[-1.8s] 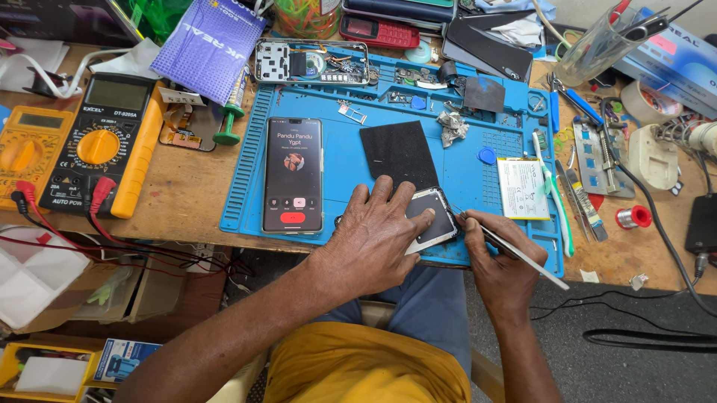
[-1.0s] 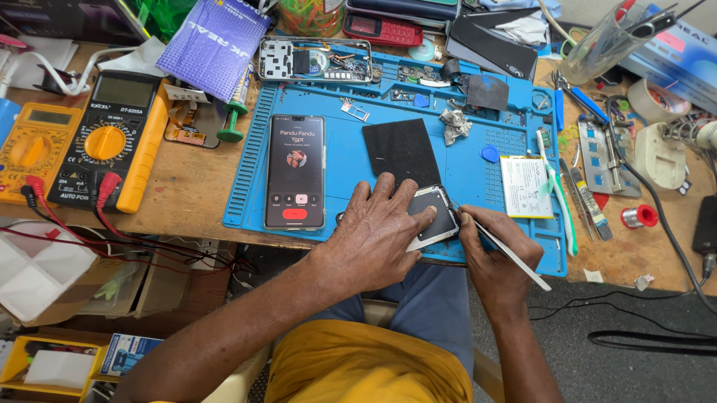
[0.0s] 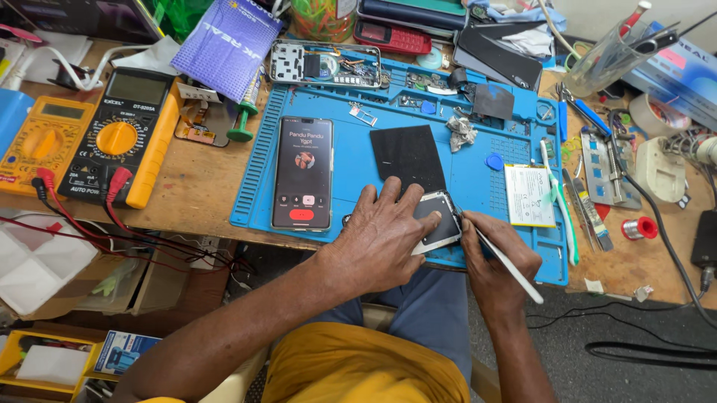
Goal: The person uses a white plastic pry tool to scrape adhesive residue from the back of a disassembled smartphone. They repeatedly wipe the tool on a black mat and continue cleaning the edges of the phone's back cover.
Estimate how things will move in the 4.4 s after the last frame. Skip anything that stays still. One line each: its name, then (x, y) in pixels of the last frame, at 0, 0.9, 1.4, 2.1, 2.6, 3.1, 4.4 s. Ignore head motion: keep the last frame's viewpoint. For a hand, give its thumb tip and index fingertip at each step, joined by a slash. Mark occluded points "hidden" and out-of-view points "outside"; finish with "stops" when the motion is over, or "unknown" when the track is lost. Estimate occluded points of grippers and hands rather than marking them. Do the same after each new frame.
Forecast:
silver metal tweezers (pry tool): (502, 257) (510, 236) (498, 245) (489, 262) (483, 265) (511, 248) (502, 257)
left hand: (415, 258)/(430, 220) (418, 256)/(432, 221) (415, 256)/(429, 221) (408, 254)/(418, 224) (411, 243)/(411, 231) (409, 249)/(415, 233) (411, 251)/(414, 232)

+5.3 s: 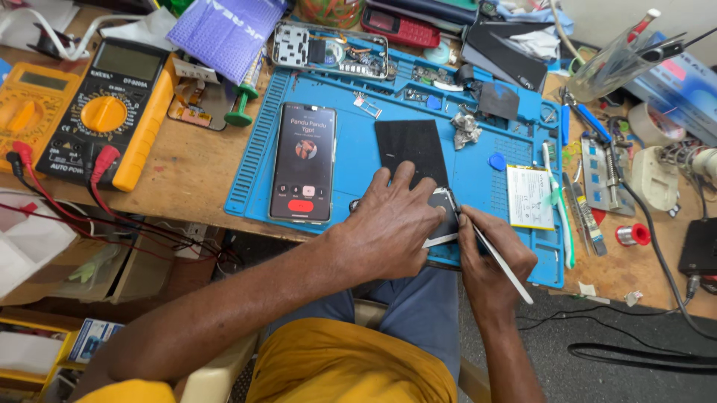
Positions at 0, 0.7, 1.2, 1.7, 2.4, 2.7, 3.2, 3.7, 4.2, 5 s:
silver metal tweezers (pry tool): (496, 256) (561, 229) (521, 224) (510, 230) (512, 225) (510, 234) (491, 241) (491, 241) (494, 239) (499, 238)
disassembled phone panel, silver with black patch: (437, 221) (412, 204) (430, 202) (434, 203) (438, 202) (439, 205) (445, 207) (443, 211) stops
left hand: (411, 246)/(417, 225) (407, 251)/(407, 185) (432, 259)/(429, 190) (423, 245)/(425, 189) (422, 241)/(427, 186) (419, 240)/(434, 183) (424, 237)/(411, 203) (423, 242)/(413, 207) (423, 244)/(411, 208) (417, 244)/(411, 209)
right hand: (464, 219)/(468, 204) (519, 197)/(522, 185) (476, 193)/(482, 177) (469, 200)/(473, 186) (472, 194)/(475, 180) (471, 202)/(475, 187) (463, 209)/(467, 190) (460, 209)/(463, 190) (467, 206)/(470, 190) (468, 206)/(473, 189)

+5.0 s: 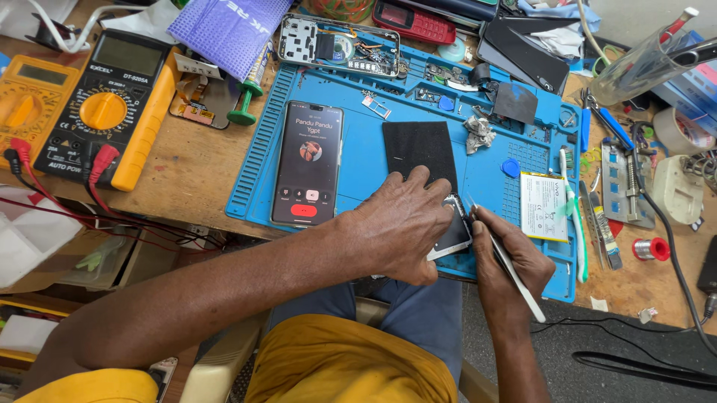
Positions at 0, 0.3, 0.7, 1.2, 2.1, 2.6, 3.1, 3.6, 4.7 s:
silver metal tweezers (pry tool): (506, 262) (499, 259) (496, 259) (497, 263) (489, 260) (463, 278) (442, 286) (443, 284) (428, 287)
disassembled phone panel, silver with black patch: (448, 232) (449, 232) (450, 232) (449, 232) (426, 236) (413, 238) (401, 237) stops
left hand: (418, 264)/(413, 225) (422, 263)/(415, 228) (424, 264)/(414, 229) (421, 263)/(411, 230) (420, 284)/(416, 219) (411, 280)/(408, 222) (386, 289)/(385, 239) (388, 294)/(389, 239) (384, 295)/(375, 263)
right hand: (475, 225)/(482, 206) (471, 225)/(478, 206) (468, 225)/(477, 207) (471, 225)/(478, 206) (461, 223)/(466, 206) (431, 236)/(435, 217) (420, 239)/(423, 218) (408, 240)/(409, 222) (393, 242)/(394, 224)

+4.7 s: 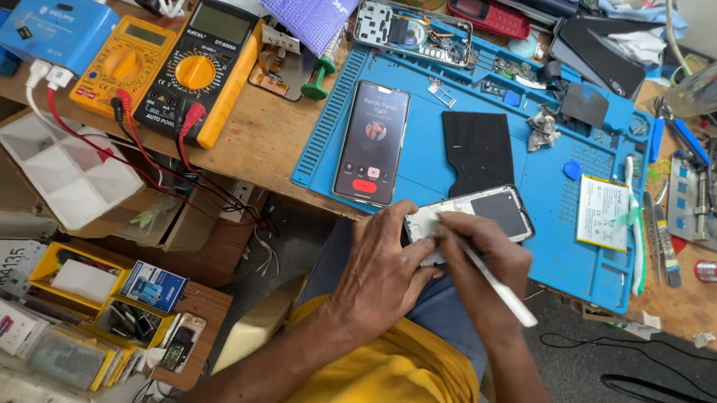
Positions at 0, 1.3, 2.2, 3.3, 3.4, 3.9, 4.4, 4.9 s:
silver metal tweezers (pry tool): (484, 271) (517, 235) (536, 277) (486, 286) (486, 287) (489, 287) (489, 286) (510, 284)
disassembled phone panel, silver with black patch: (462, 223) (471, 224) (485, 230) (489, 226) stops
left hand: (437, 275)/(433, 243) (445, 284)/(425, 256) (457, 284)/(439, 220) (457, 282)/(429, 222) (458, 283)/(429, 223) (459, 282)/(429, 220) stops
right hand: (453, 225)/(457, 207) (454, 214)/(458, 206) (479, 238)/(488, 223) (444, 248)/(453, 235) (443, 248)/(452, 236) (444, 247)/(451, 236) (442, 247)/(449, 236) (449, 249)/(452, 235)

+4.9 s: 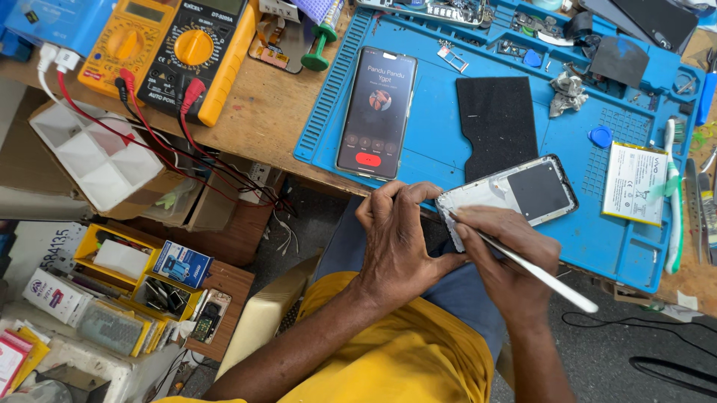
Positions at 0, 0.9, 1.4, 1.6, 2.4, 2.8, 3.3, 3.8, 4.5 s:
silver metal tweezers (pry tool): (523, 262) (511, 259) (525, 241) (522, 204) (530, 174) (520, 274) (499, 274) (496, 271) (501, 272)
right hand: (458, 226)/(462, 212) (456, 218)/(462, 204) (466, 206)/(473, 191) (458, 198)/(468, 187) (492, 173)/(499, 163) (475, 231)/(485, 218) (460, 233)/(466, 223) stops

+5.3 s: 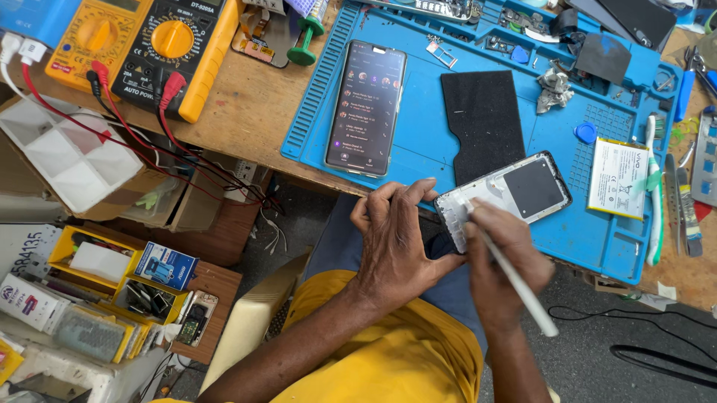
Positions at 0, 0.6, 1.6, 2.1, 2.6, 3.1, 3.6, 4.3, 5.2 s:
silver metal tweezers (pry tool): (510, 272) (660, 320) (570, 178) stops
disassembled phone panel, silver with black patch: (501, 199) (505, 218) (511, 216) (502, 208) (491, 217) (490, 222) (484, 222) (490, 207) (497, 211)
crumpled grey-white wiping cloth: (553, 90) hidden (576, 96) (529, 183) (464, 190) (457, 194) (437, 188) (478, 170) (511, 171)
left hand: (463, 264)/(432, 184) (475, 270)/(430, 187) (451, 249)/(454, 180) (434, 238)/(477, 212) (447, 237)/(474, 211) (448, 237)/(474, 211) (447, 241)/(468, 215) (455, 245)/(472, 214) (460, 246)/(473, 208)
right hand: (465, 226)/(475, 212) (623, 265)/(614, 253) (558, 93)/(561, 88) (513, 180)/(503, 173) (458, 175)/(454, 169) (450, 177)/(445, 170) (447, 174)/(439, 166) (489, 166)/(477, 154) (520, 175)/(513, 166)

